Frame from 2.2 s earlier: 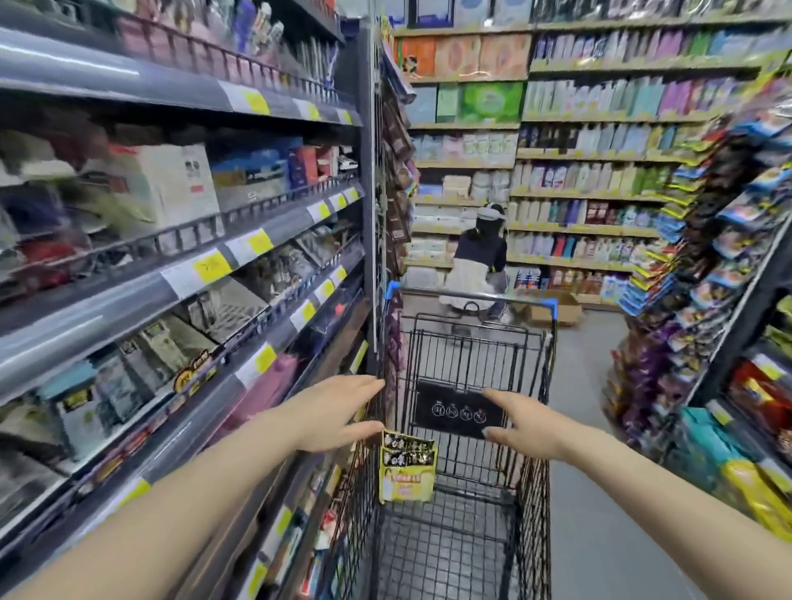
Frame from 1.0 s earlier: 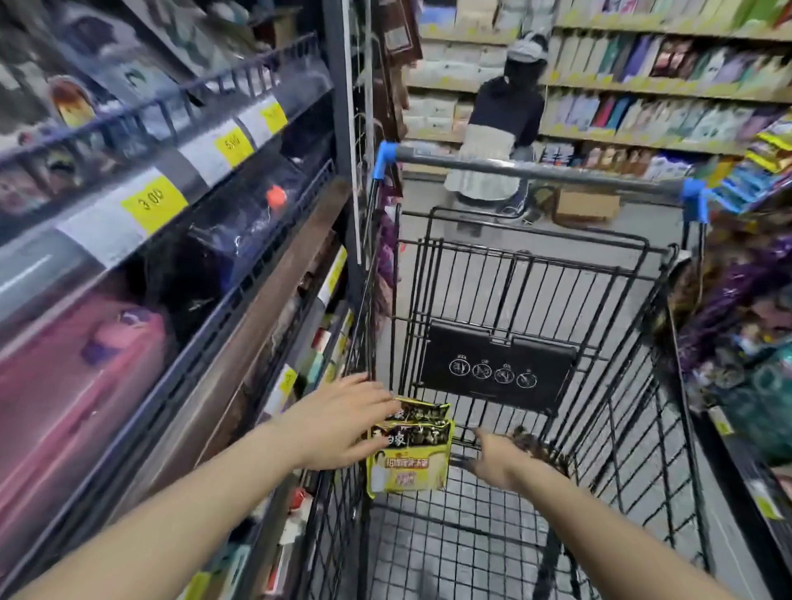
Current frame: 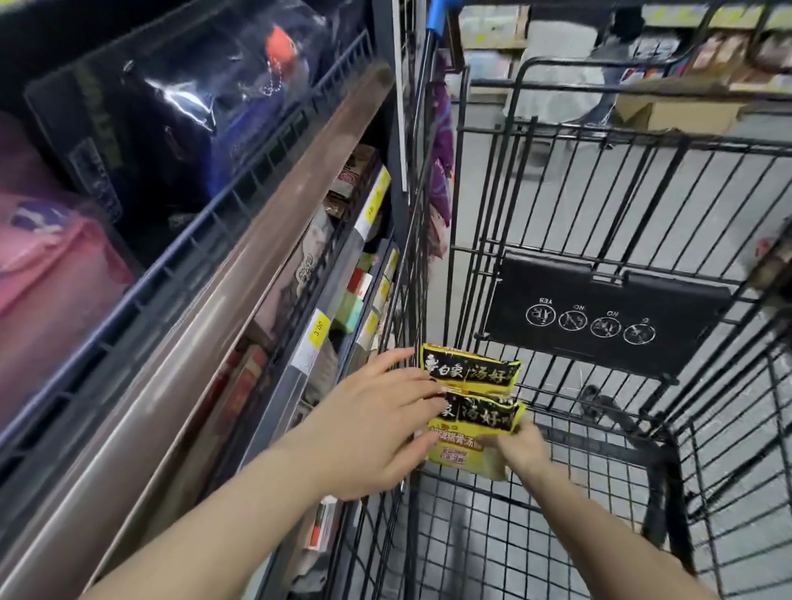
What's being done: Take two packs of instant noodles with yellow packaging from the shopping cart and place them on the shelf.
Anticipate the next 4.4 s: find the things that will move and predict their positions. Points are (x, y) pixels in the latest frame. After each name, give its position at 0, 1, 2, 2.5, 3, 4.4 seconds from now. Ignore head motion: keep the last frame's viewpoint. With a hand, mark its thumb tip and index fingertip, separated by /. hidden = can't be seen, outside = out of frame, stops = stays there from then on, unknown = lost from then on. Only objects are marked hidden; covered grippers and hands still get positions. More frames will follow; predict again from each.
yellow instant noodle pack: (470, 435) (767, 439) outside outside hidden hidden
yellow instant noodle pack: (470, 374) (471, 382) (484, 405) (570, 381) hidden hidden
left hand: (440, 429)/(439, 408) (459, 393)/(466, 343) (469, 396)/(476, 385) (571, 371)/(576, 340) unknown
right hand: (474, 442)/(494, 428) outside outside outside unknown

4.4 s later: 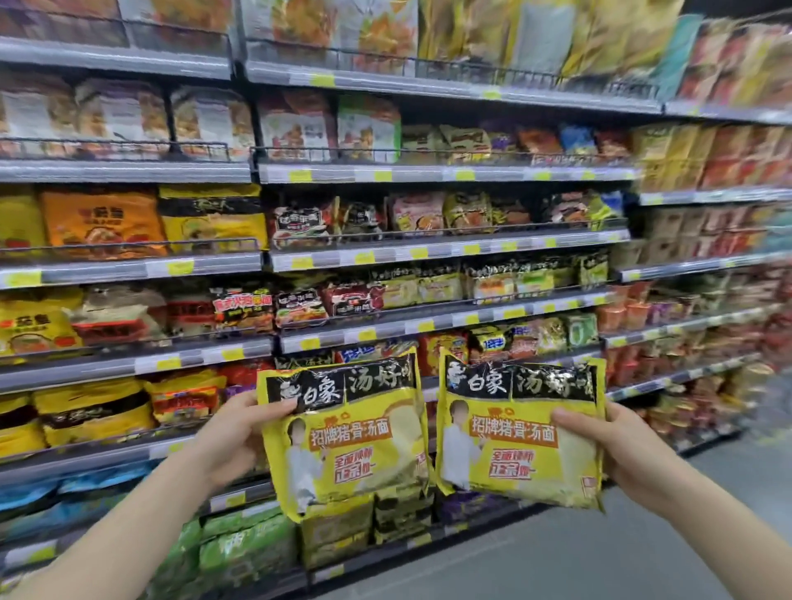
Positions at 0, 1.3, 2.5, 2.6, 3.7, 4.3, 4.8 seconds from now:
yellow instant noodle pack: (520, 429) (496, 299) (441, 290) (441, 289) (452, 280) stops
yellow instant noodle pack: (346, 430) (425, 298) (414, 295) (416, 294) (425, 296) (416, 281) (402, 288)
left hand: (305, 406)/(306, 403) (395, 293)/(400, 293) (400, 288)/(389, 295) (401, 287)/(391, 293) (391, 289)/(397, 294) (403, 321)/(395, 303) (405, 319)/(396, 303)
right hand: (543, 422)/(542, 409) (504, 281)/(515, 288) (449, 278)/(459, 275) (449, 279)/(460, 280) (434, 298)/(430, 297) (423, 282)/(424, 278) (409, 289)/(412, 284)

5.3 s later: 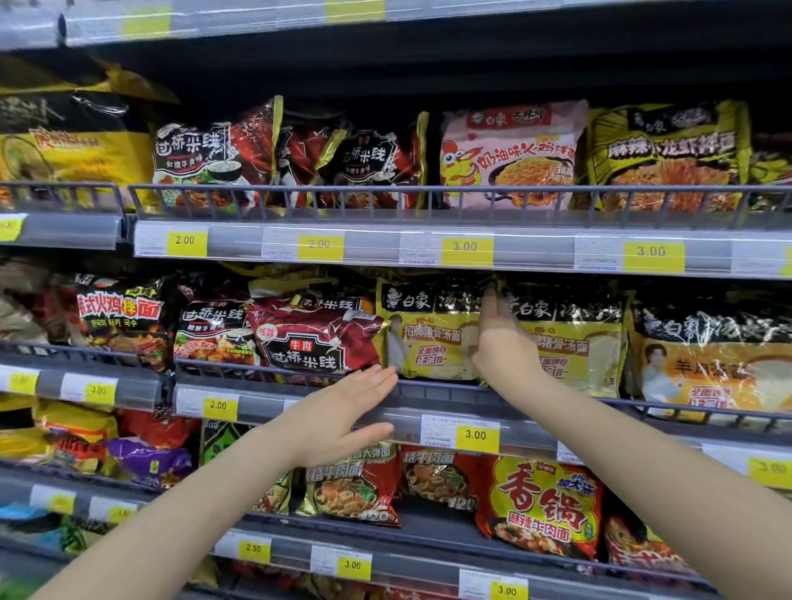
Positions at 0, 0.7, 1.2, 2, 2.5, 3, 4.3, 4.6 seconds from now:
left hand: (395, 423)/(404, 366) (436, 384)/(417, 344) (431, 327)/(398, 317) (463, 358)/(440, 319) (551, 349)/(529, 336) (562, 359)/(545, 366) (679, 366)/(671, 366) (673, 373)/(654, 294)
right hand: (475, 348)/(488, 294) (512, 371)/(513, 384) (490, 347)/(499, 378) (561, 356)/(563, 357) (606, 359)/(603, 365) (593, 372)/(599, 371) (761, 377)/(773, 356) outside

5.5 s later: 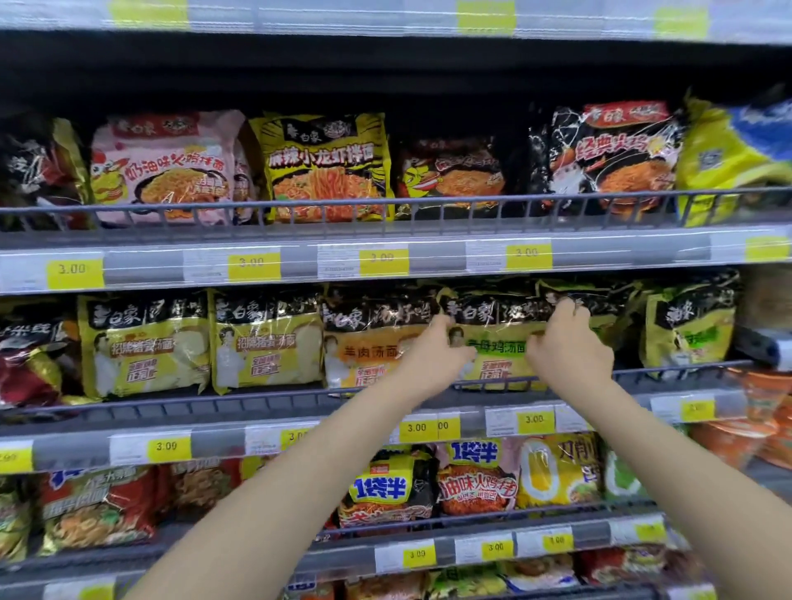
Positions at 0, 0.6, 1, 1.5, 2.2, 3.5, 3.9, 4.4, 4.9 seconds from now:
red and yellow noodle pack: (286, 490) (286, 490) (286, 490) (286, 490) (286, 490) (289, 473) (288, 478) (297, 467) (280, 483)
left hand: (475, 347)/(453, 313) (485, 355)/(459, 335) (469, 353)/(486, 301) (481, 352)/(476, 311) (164, 437)/(182, 426) (253, 500)/(244, 453) (249, 517)/(222, 446) (268, 520)/(262, 457) (204, 479)/(200, 457)
right hand: (539, 332)/(565, 307) (529, 346)/(539, 346) (536, 359)/(540, 290) (532, 345)/(552, 299) (329, 418)/(346, 393) (313, 510)/(318, 472) (313, 502)/(309, 457) (314, 512)/(309, 448) (258, 506)/(264, 471)

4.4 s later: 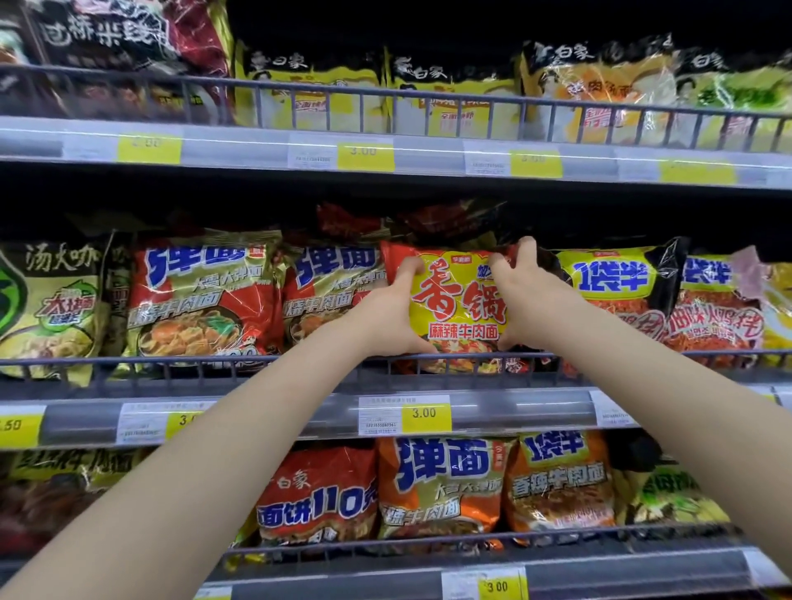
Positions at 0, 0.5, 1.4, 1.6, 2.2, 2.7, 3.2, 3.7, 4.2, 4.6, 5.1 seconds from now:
red and gold noodle pack with blue lettering: (204, 301) (204, 301) (204, 301) (204, 301) (204, 301) (216, 298) (223, 296) (218, 298) (225, 292) stops
black and pale green noodle pack with green drop logo: (49, 304) (49, 304) (49, 304) (49, 304) (49, 304) (49, 304) (49, 304) (49, 304) (49, 304) (34, 304) (47, 300)
left hand: (436, 349)/(428, 266) (361, 276)/(346, 263) (319, 298)/(323, 306) (323, 303)/(328, 313) (280, 283)/(286, 283) (152, 318)/(147, 318) (189, 337)/(157, 305) (113, 319)/(114, 306) outside outside outside
right hand: (499, 340)/(492, 253) (447, 294)/(454, 250) (341, 316)/(342, 315) (348, 311)/(347, 316) (333, 315)/(335, 323) (237, 348)/(264, 294) (264, 340)/(287, 264) (235, 324)/(249, 290) (194, 296)/(197, 277) (103, 318)/(125, 305) (78, 331)/(101, 319)

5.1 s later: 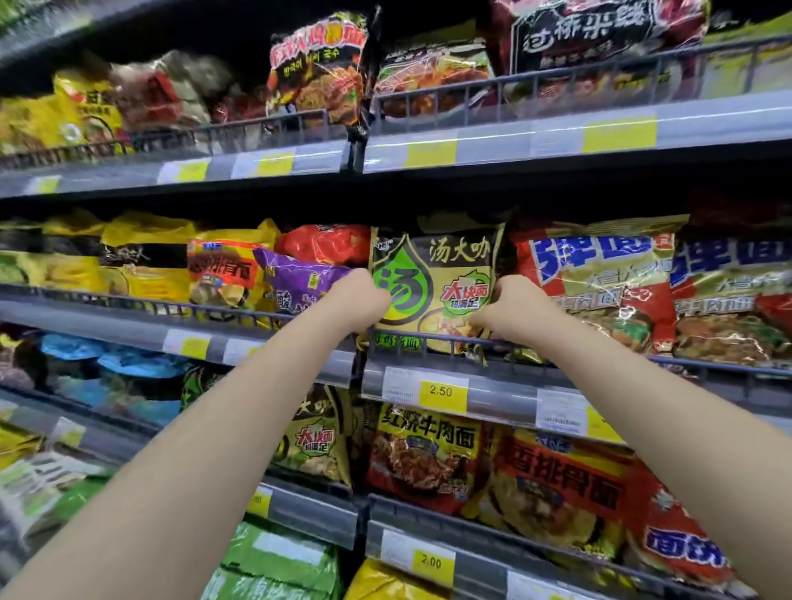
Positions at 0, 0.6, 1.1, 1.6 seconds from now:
left hand: (377, 298)/(371, 296) (389, 285)/(382, 270) (403, 288)/(384, 256) (423, 302)/(410, 289)
right hand: (472, 315)/(481, 306) (480, 303)/(508, 269) (473, 307)/(490, 250) (493, 306)/(492, 277)

